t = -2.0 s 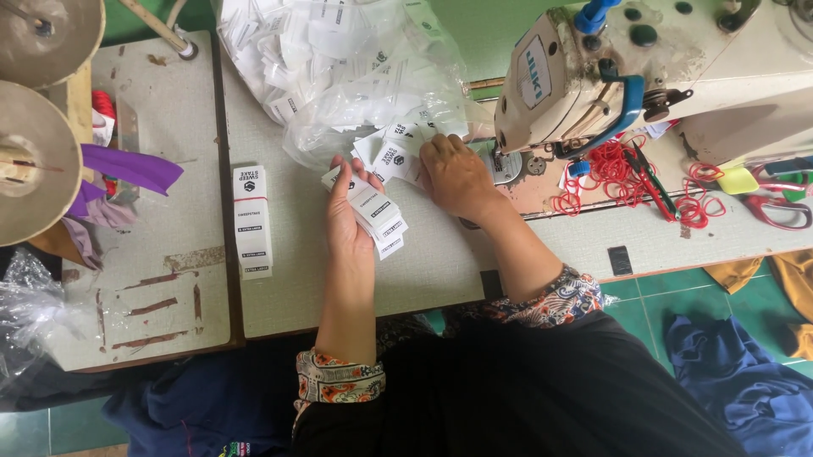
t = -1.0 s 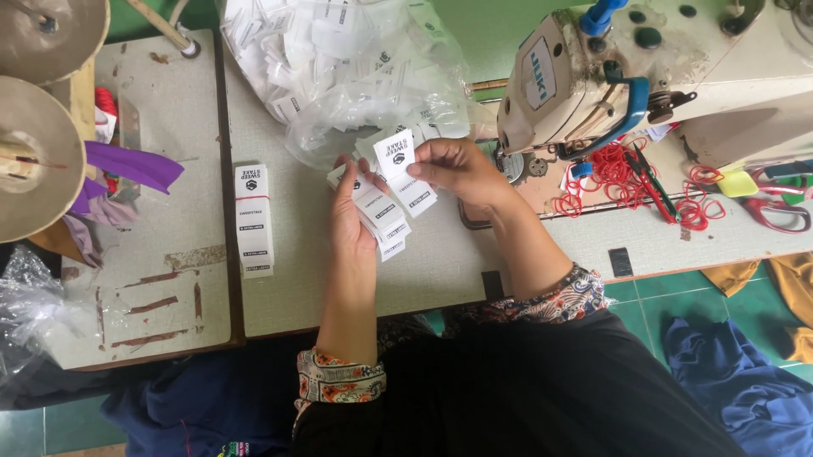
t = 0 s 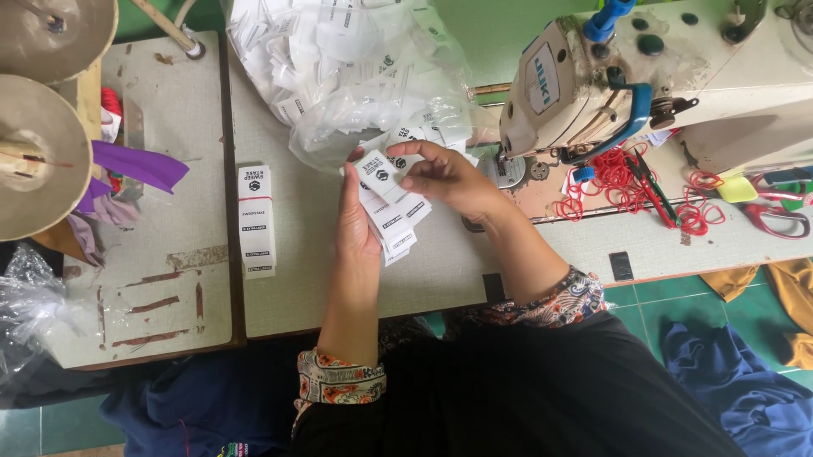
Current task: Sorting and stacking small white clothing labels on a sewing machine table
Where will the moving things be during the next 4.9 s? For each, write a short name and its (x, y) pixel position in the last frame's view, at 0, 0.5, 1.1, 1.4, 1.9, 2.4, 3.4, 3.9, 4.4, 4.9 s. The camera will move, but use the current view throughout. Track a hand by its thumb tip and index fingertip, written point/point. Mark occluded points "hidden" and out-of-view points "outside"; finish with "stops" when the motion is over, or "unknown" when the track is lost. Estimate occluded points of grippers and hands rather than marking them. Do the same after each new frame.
stack of white clothing labels: (387, 221) (355, 200) (355, 206) (358, 208) (362, 210) (369, 209) (368, 208) (368, 214) (371, 208) (378, 212)
white printed label: hidden hidden hidden hidden (405, 170) (414, 154) (368, 204) hidden hidden hidden
white printed label: hidden hidden hidden hidden hidden (401, 171) (401, 171) (405, 172) (409, 163) (376, 202)
left hand: (352, 164)/(360, 144) (316, 164)/(312, 156) (308, 166)/(322, 158) (307, 168)/(327, 158) (317, 166)/(331, 158) (337, 163)/(343, 153) (347, 165)/(337, 155) (328, 165)/(339, 158) (324, 163)/(347, 154) (340, 159)/(352, 154)
right hand: (399, 187)/(386, 153) (372, 242)/(360, 188) (422, 172)/(424, 150) (416, 186)/(423, 163) (410, 180)/(406, 172) (418, 151)/(408, 158) (418, 178)/(413, 158) (426, 182)/(423, 171) (421, 162)/(418, 156) (383, 196)/(386, 186)

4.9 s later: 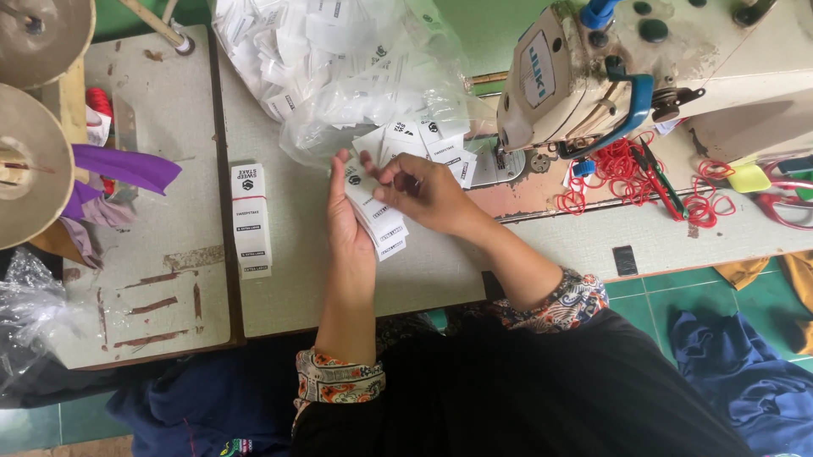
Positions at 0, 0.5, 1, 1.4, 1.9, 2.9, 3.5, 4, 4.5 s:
stack of white clothing labels: (375, 211) (359, 204) (361, 208) (361, 207) (366, 210) (382, 220) (377, 209) stops
white printed label: hidden (416, 173) (405, 166) (405, 163) (406, 174) (379, 200) hidden hidden hidden
white printed label: hidden hidden hidden hidden hidden hidden (419, 174) (407, 167) (406, 163)
left hand: (334, 157)/(347, 151) (314, 168)/(327, 157) (317, 164)/(334, 156) (319, 163)/(336, 154) (329, 162)/(339, 156) (359, 164)/(370, 152) (369, 173)/(355, 155) (346, 161)/(357, 157) (349, 160)/(358, 156)
right hand: (378, 195)/(381, 184) (435, 153)/(430, 138) (418, 180)/(421, 161) (422, 174)/(423, 159) (414, 159)/(412, 156) (380, 188)/(386, 201) (423, 151)/(425, 151) (417, 171)/(420, 153) (417, 172)/(421, 157)

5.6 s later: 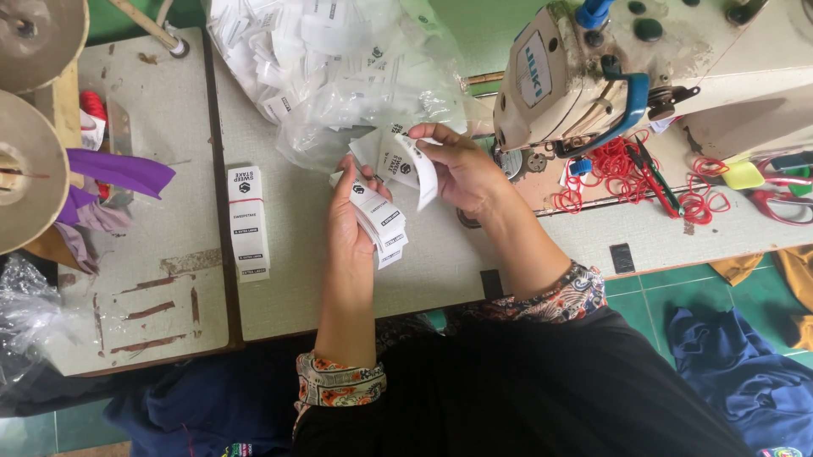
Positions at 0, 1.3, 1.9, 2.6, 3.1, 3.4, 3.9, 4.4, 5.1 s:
stack of white clothing labels: (376, 213) (375, 212) (365, 207) (372, 213) (377, 219) (359, 204) (362, 208) stops
white printed label: (420, 169) (374, 204) hidden hidden hidden hidden hidden hidden hidden
white printed label: (399, 165) (399, 165) (398, 164) (397, 157) (372, 203) hidden hidden hidden hidden
left hand: (350, 163)/(351, 159) (341, 169)/(350, 153) (328, 162)/(337, 153) (327, 160)/(348, 157) (340, 161)/(349, 154) (321, 162)/(323, 160) (321, 167)/(329, 158) (320, 166)/(336, 157) (331, 161)/(343, 156)
right hand: (417, 145)/(409, 130) (419, 178)/(422, 158) (401, 177)/(413, 161) (413, 146)/(409, 154) (367, 184)/(380, 177) (363, 221)/(363, 179) (405, 171)/(403, 155) (412, 172)/(419, 159) (407, 145)/(403, 148)

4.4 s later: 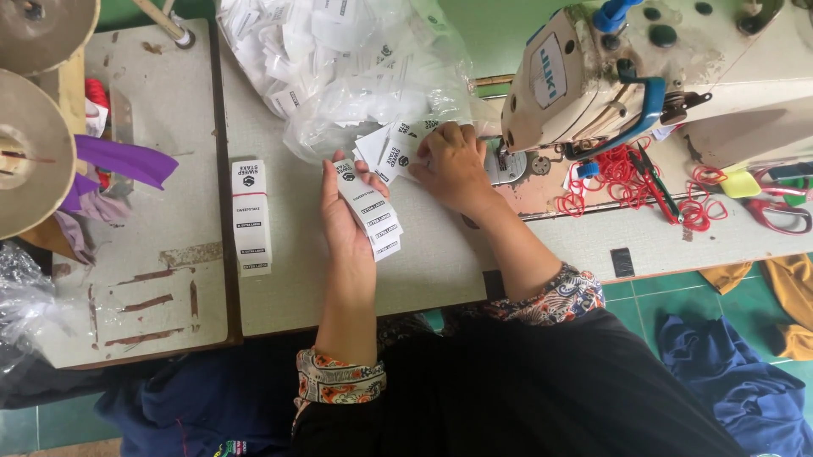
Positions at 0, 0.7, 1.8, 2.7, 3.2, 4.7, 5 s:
white printed label: (400, 160) (401, 155) (378, 201) hidden hidden hidden hidden
left hand: (326, 162)/(341, 153) (337, 157)/(349, 152) (351, 161)/(348, 149) (332, 158)/(354, 152) (344, 160)/(352, 152) (333, 156)/(346, 153) (349, 162)/(348, 153)
right hand: (416, 171)/(424, 159) (415, 143)/(410, 146) (383, 189)/(377, 175) (412, 158)/(413, 153) (402, 177)/(400, 167) (428, 150)/(419, 136) (410, 156)/(404, 146)

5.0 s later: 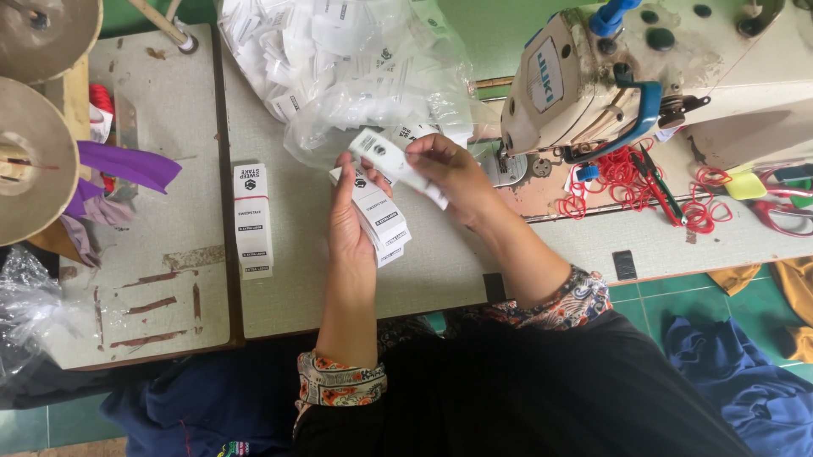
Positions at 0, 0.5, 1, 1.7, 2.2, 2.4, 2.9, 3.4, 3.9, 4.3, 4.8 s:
stack of white clothing labels: (377, 213) (389, 220) (391, 223) (390, 220) (386, 223) (388, 227) (388, 228) (392, 229) (387, 218) (357, 203) (360, 207)
white printed label: (398, 166) (409, 180) (410, 177) (406, 179) (408, 186) (413, 185) (419, 186) (425, 188) (403, 213) (361, 204) (360, 203)
white printed label: hidden hidden hidden hidden hidden hidden hidden hidden hidden (438, 164) (421, 160)
left hand: (350, 166)/(349, 156) (385, 168)/(372, 161) (399, 171)/(379, 156) (388, 169)/(374, 160) (373, 164)/(365, 162) (386, 166)/(377, 163) (393, 172)/(386, 163) (396, 173)/(386, 165) (383, 166)/(362, 152) (317, 165)/(318, 165) (314, 166)/(325, 159)
right hand: (411, 159)/(405, 149) (398, 170)/(392, 162) (406, 166)/(398, 155) (395, 172)/(392, 158) (404, 174)/(394, 162) (411, 174)/(394, 163) (412, 174)/(393, 162) (413, 173)/(398, 160) (388, 182)/(386, 175) (371, 248)/(355, 189) (429, 172)/(433, 157)

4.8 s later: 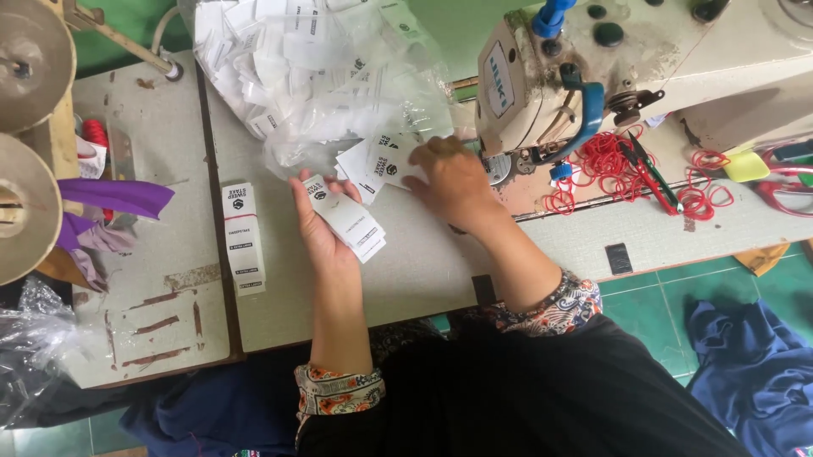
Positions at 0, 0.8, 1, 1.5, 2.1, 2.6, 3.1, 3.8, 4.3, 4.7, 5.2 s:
stack of white clothing labels: (344, 217) (360, 220) (360, 218) (361, 225) (364, 221) (370, 224) (360, 220) stops
white printed label: (395, 168) (380, 147) (365, 174) (359, 189) (369, 170) (356, 201) (353, 211) stops
left hand: (295, 181)/(307, 172) (320, 175)/(330, 165) (311, 174)/(327, 163) (329, 172)/(327, 160) (341, 176)/(324, 164) (319, 174)/(332, 161) (306, 177)/(326, 167) (306, 178)/(327, 170) (308, 177)/(328, 171) (310, 178)/(327, 173) (316, 177)/(329, 171)
right hand: (408, 178)/(411, 162) (406, 157)/(402, 136) (388, 180)/(379, 170) (378, 202)/(366, 195) (394, 185)/(378, 171) (374, 210)/(361, 198) (365, 209)/(361, 190) (409, 176)/(408, 156) (410, 176)/(412, 158) (412, 175)/(415, 152) (414, 169)/(409, 160)

